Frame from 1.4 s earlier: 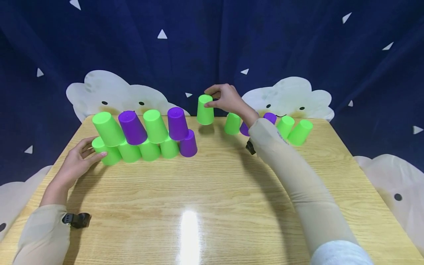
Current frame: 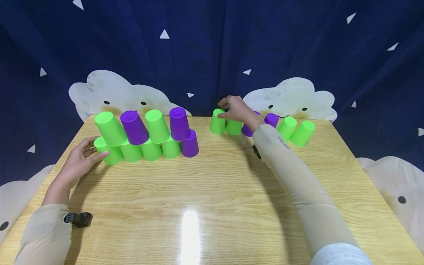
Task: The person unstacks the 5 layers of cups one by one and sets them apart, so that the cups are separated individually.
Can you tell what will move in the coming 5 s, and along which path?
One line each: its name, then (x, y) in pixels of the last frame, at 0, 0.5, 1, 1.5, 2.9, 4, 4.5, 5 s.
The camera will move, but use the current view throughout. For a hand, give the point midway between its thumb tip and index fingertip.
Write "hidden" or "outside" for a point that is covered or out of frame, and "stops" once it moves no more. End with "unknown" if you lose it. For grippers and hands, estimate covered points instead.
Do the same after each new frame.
purple plastic cup: (180, 124) (180, 124) (179, 124) (178, 125) (268, 122) (309, 148) stops
right hand: (220, 111) (203, 104) (182, 116) (179, 118) (274, 113) (318, 143) (321, 141) (310, 123)

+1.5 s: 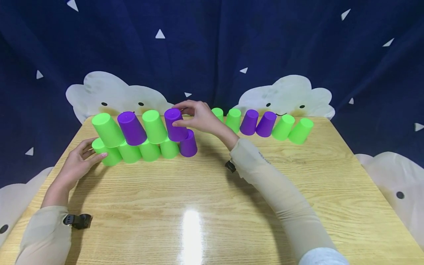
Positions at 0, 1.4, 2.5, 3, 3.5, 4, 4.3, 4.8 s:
purple plastic cup: (176, 124) (265, 120) (307, 145) stops
right hand: (176, 117) (271, 111) (316, 140) (318, 138) (307, 121) (247, 106) (212, 103) (164, 106)

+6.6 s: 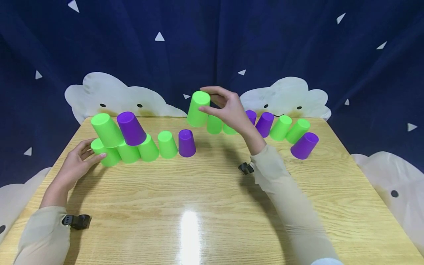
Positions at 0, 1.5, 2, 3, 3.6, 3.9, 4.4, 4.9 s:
green plastic cup: (199, 109) (282, 142) (281, 142) (276, 142) stops
right hand: (202, 100) (286, 133) (289, 134) (254, 113) (178, 106) (144, 113) (129, 117) (128, 118)

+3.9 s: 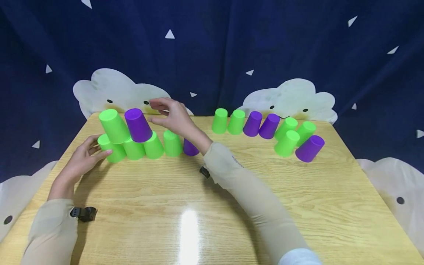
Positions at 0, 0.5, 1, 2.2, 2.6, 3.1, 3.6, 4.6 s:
purple plastic cup: (138, 125) (139, 125) (139, 125) (217, 109) (254, 125) (267, 140) stops
right hand: (151, 110) (137, 115) (136, 115) (224, 101) (260, 117) (272, 132) (275, 134) (246, 108)

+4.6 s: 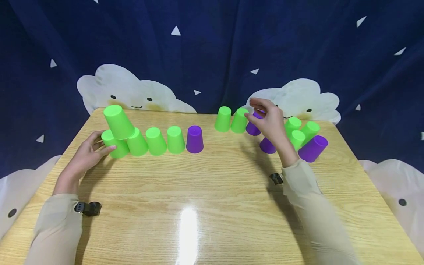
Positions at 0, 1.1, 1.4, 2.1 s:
right hand: (250, 107) (111, 99) (109, 110) (114, 102)

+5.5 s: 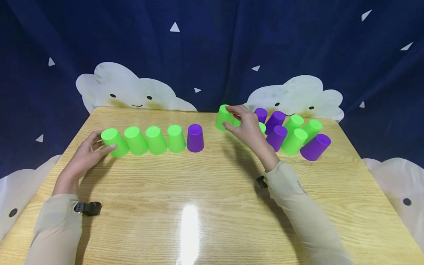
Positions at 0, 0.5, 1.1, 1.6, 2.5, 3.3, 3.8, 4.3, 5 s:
purple plastic cup: (195, 138) (195, 137) (198, 135) (232, 130) (243, 133) stops
green plastic cup: (176, 138) (176, 138) (176, 138) (176, 138) (176, 138) (176, 139) (177, 138) (215, 129) (221, 133)
right hand: (226, 116) (194, 126) (199, 126) (234, 121) (241, 118) (174, 128) (176, 129) (215, 120) (222, 123)

